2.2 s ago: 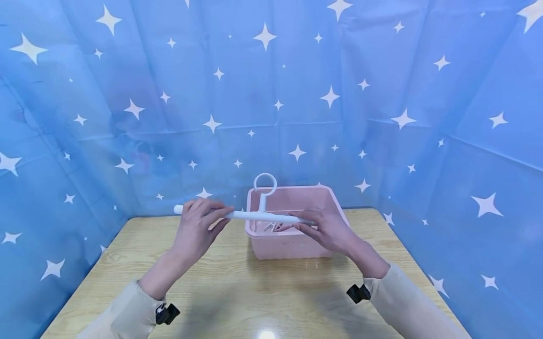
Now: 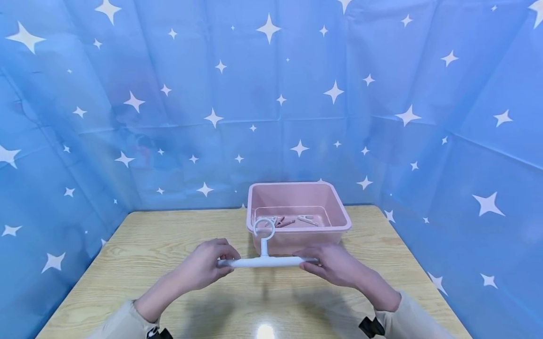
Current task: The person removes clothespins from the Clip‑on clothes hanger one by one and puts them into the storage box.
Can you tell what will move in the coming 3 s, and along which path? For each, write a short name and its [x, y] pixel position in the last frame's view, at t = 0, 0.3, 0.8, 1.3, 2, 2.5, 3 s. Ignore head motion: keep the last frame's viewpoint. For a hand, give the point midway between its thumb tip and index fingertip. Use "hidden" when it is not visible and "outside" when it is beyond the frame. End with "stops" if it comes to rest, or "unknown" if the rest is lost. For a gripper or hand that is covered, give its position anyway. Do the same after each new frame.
white clip-on clothes hanger: [265, 261] [267, 266] [273, 273] [276, 282] [281, 295] [282, 299] [282, 300]
left hand: [242, 266] [245, 272] [251, 278] [256, 287] [261, 301] stops
right hand: [304, 260] [306, 266] [311, 276] [314, 284] [318, 297] [318, 302] [319, 302]

